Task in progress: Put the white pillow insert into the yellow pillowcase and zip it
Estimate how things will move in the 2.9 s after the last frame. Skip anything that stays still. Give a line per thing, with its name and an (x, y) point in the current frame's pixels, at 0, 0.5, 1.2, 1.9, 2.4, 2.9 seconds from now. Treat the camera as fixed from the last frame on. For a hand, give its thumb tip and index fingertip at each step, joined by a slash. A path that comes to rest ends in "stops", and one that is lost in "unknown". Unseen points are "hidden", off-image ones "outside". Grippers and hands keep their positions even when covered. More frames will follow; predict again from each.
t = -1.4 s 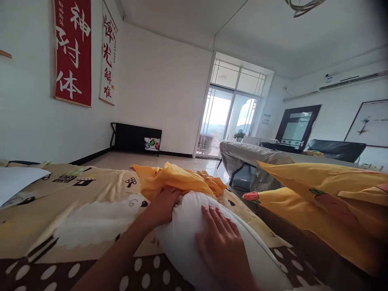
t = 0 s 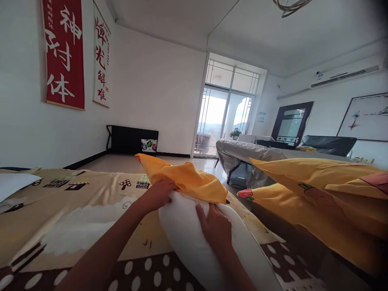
white pillow insert: (206, 241) (223, 254) (199, 274) (226, 250) (205, 243) (186, 274)
yellow pillowcase: (185, 179) (187, 183) (151, 190) (143, 205) (139, 202) (118, 214)
left hand: (170, 196)/(180, 191) (171, 200)/(176, 205) (174, 217)/(183, 216) (210, 256)/(212, 251) (180, 226)/(187, 227) (180, 221)/(182, 217)
right hand: (201, 205)/(206, 206) (196, 217)/(206, 208) (205, 242)/(212, 222) (192, 245)/(184, 240) (213, 259)/(218, 233) (186, 247)/(187, 230)

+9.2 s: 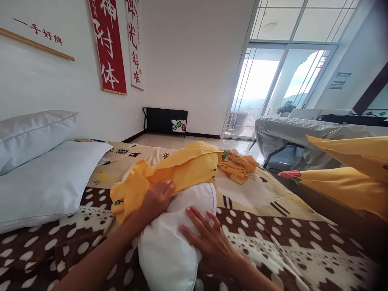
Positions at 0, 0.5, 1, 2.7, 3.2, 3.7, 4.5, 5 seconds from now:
white pillow insert: (176, 233) (189, 195) (196, 206) hidden (202, 184) (213, 185) (215, 183) (208, 181)
yellow pillowcase: (170, 174) (196, 172) (227, 169) (218, 167) (214, 162) (214, 162) (210, 162) (208, 161)
right hand: (191, 253)/(183, 225) (197, 184)/(203, 176) (188, 196)/(197, 200) unknown

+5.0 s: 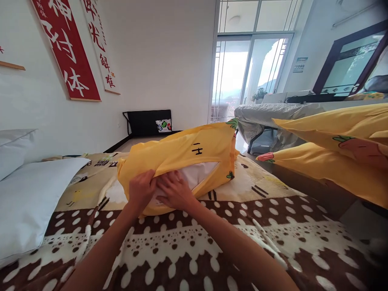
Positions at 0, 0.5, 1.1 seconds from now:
white pillow insert: (185, 179) (196, 177) (179, 201)
yellow pillowcase: (181, 160) (176, 162) (176, 170)
left hand: (153, 174)/(154, 180) (167, 182)/(167, 190) (151, 202)/(154, 201)
right hand: (157, 195)/(155, 180) (167, 184)/(168, 175) (207, 186)/(206, 182)

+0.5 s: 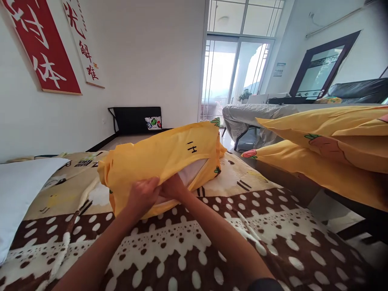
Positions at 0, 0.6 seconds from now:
white pillow insert: (185, 175) (168, 200)
yellow pillowcase: (165, 162) (165, 169)
left hand: (155, 182)/(155, 190) (138, 204)/(142, 203)
right hand: (156, 184)/(157, 175) (196, 184)/(195, 180)

